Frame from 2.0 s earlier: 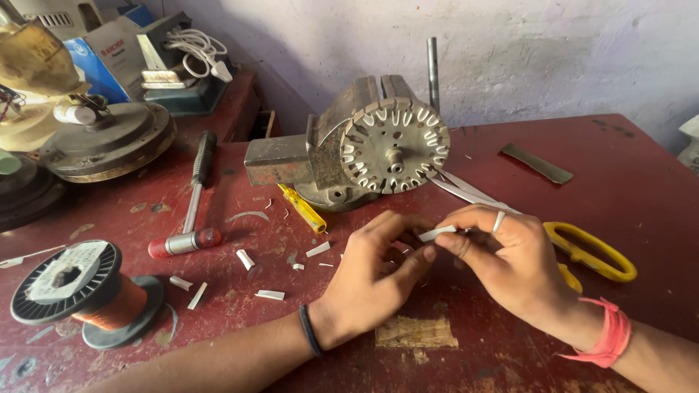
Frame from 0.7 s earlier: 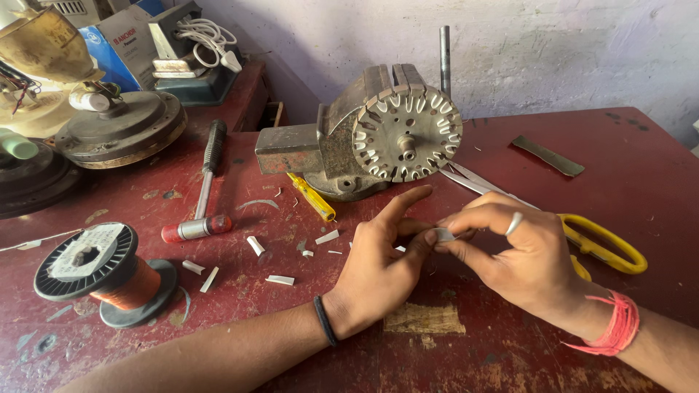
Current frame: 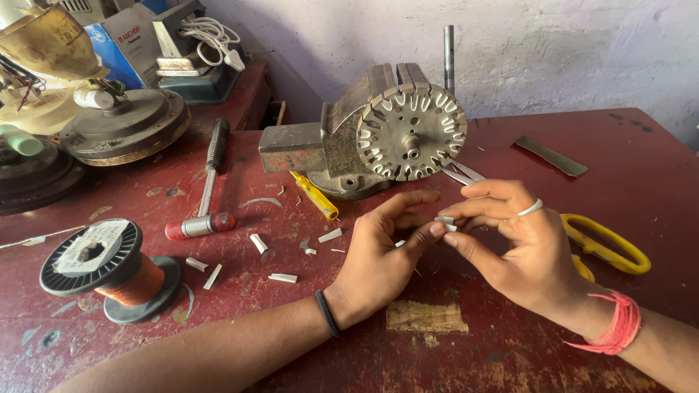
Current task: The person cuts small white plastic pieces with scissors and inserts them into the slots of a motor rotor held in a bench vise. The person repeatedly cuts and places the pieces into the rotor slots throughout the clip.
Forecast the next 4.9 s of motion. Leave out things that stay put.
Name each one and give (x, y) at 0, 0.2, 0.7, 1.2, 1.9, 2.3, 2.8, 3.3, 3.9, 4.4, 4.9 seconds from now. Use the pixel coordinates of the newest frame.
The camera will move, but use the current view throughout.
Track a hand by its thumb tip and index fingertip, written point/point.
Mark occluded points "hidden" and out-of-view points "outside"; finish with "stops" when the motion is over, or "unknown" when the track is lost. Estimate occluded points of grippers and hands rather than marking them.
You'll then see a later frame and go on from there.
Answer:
small white plastic piece: (446, 223) (448, 218) (431, 159) (397, 123) (387, 239) (312, 250) stops
left hand: (442, 230)/(438, 196) (440, 227)/(429, 187) (444, 231)/(443, 204) (455, 242)/(452, 210) (475, 372)/(492, 359) outside/(501, 381) (383, 216)/(395, 213) (403, 326)/(409, 304) (321, 271)/(336, 266) (408, 230)/(397, 196) (417, 227)/(395, 198)
right hand: (453, 236)/(467, 191) (461, 228)/(483, 190) (443, 161)/(487, 135) (404, 124)/(433, 106) (408, 257)/(401, 243) (413, 273)/(393, 248) (432, 247)/(411, 216) (411, 268)/(404, 233) (399, 241)/(393, 223) (404, 248)/(397, 211) (419, 240)/(407, 206)

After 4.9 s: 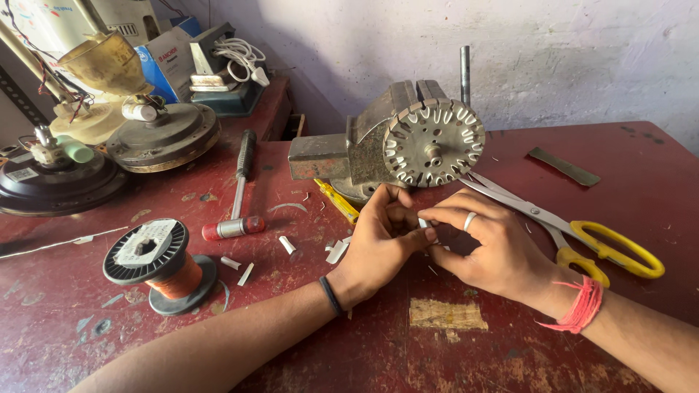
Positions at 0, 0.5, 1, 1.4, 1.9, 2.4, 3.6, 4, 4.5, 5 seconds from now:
small white plastic piece: (423, 223) (428, 227) (436, 221) (433, 219) (439, 217) (427, 216) (431, 206) (426, 202) (420, 204) (414, 206)
left hand: (434, 234)/(412, 206) (427, 227)/(407, 212) (432, 226)/(429, 216) (428, 221)/(428, 213) (432, 217)/(434, 217) (422, 202)/(429, 219) (427, 212)/(427, 208) (420, 207)/(420, 201) (383, 181)/(383, 189) (255, 118)/(259, 129)
right hand: (436, 247)/(424, 214) (433, 244)/(424, 218) (444, 227)/(437, 217) (446, 228)/(429, 211) (443, 221)/(437, 209) (435, 223)/(429, 207) (436, 216)/(434, 200) (432, 212)/(431, 198) (428, 210)/(427, 205) (422, 210)/(421, 208)

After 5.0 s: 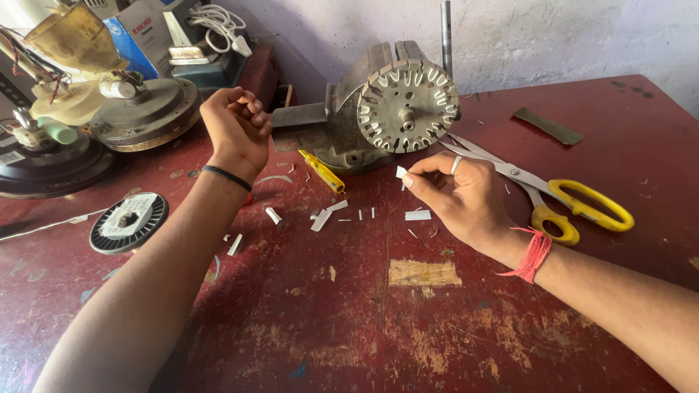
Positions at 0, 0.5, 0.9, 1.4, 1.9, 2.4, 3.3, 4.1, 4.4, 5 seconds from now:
small white plastic piece: (401, 172) (407, 167) (413, 172) (415, 169) (388, 104) (391, 96) (394, 103) (402, 115) (465, 199) (447, 208)
left hand: (239, 90)/(243, 101) (383, 169)/(385, 162) (409, 176)/(408, 170) (407, 175)/(407, 167) (409, 185)/(402, 166) (419, 189)/(413, 170) (422, 191)/(421, 170) (418, 175)/(418, 160) (453, 203)/(471, 190) (444, 218)/(446, 204)
right hand: (408, 176)/(407, 175) (419, 177)/(417, 169) (421, 175)/(424, 168) (427, 172)/(424, 164) (398, 110)/(401, 106) (400, 101)/(407, 96) (391, 106)/(407, 101) (417, 126)/(426, 124) (473, 208)/(482, 197) (453, 229)/(455, 203)

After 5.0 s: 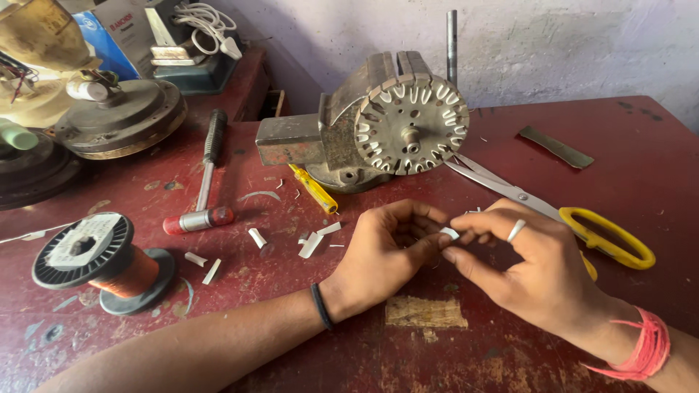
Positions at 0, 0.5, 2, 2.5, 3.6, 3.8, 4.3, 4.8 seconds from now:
grey bench vise with steel handle: (343, 124) (343, 124) (343, 124) (343, 124) (353, 136) (353, 140) (344, 133) (345, 136)
small white plastic piece: (449, 233) (455, 247) (411, 240) stops
left hand: (443, 240)/(446, 225) (454, 246)/(451, 234) (427, 227)/(444, 209) outside (422, 70)/(412, 56) (421, 72)/(411, 54) (413, 51)/(410, 76) (416, 53)/(411, 75)
right hand: (453, 254)/(456, 226) (460, 140)/(480, 80) (510, 11)/(499, 30) (480, 29)/(476, 40) outside/(450, 38) outside/(458, 37) (428, 17)/(444, 45) outside/(459, 22)

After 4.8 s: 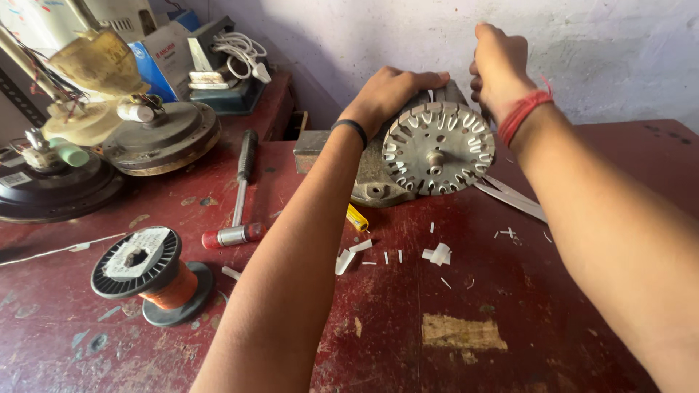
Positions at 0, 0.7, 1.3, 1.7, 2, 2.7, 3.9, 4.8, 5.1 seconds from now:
left hand: (440, 78)/(434, 98) (432, 74)/(431, 93) (430, 68)/(425, 90) (386, 69)/(392, 67) (390, 120)/(399, 81) (424, 153)/(401, 141) (431, 135)/(458, 44) (434, 129)/(455, 30) (436, 130)/(459, 33)
right hand: (481, 22)/(479, 49) (448, 67)/(481, 67) (466, 49)/(480, 53) (462, 46)/(476, 56) (463, 52)/(478, 65) (465, 46)/(479, 72) (484, 40)/(498, 84) (465, 40)/(433, 74) (461, 33)/(442, 82)

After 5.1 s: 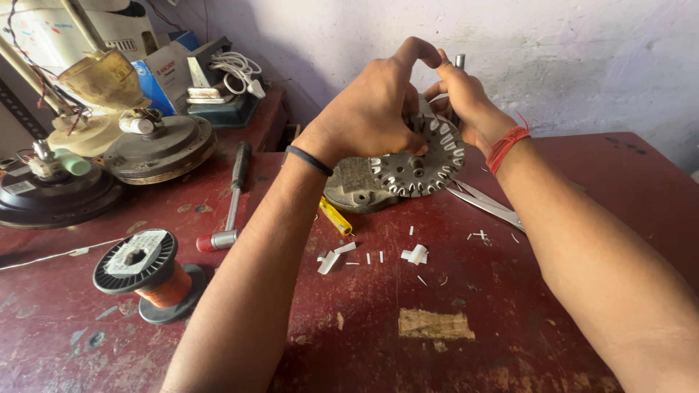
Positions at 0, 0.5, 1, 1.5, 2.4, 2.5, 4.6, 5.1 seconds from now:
left hand: (416, 143)/(433, 56) (418, 149)/(434, 68) (424, 113)/(415, 76) (399, 97)/(383, 118) (401, 113)/(375, 121) (402, 111)/(377, 113) (408, 102)/(396, 112) (411, 99)/(396, 110)
right hand: (440, 54)/(426, 99) (427, 77)/(423, 104) (429, 91)/(422, 99) (429, 75)/(461, 57) (395, 84)/(423, 76) (395, 86)/(421, 81) unknown

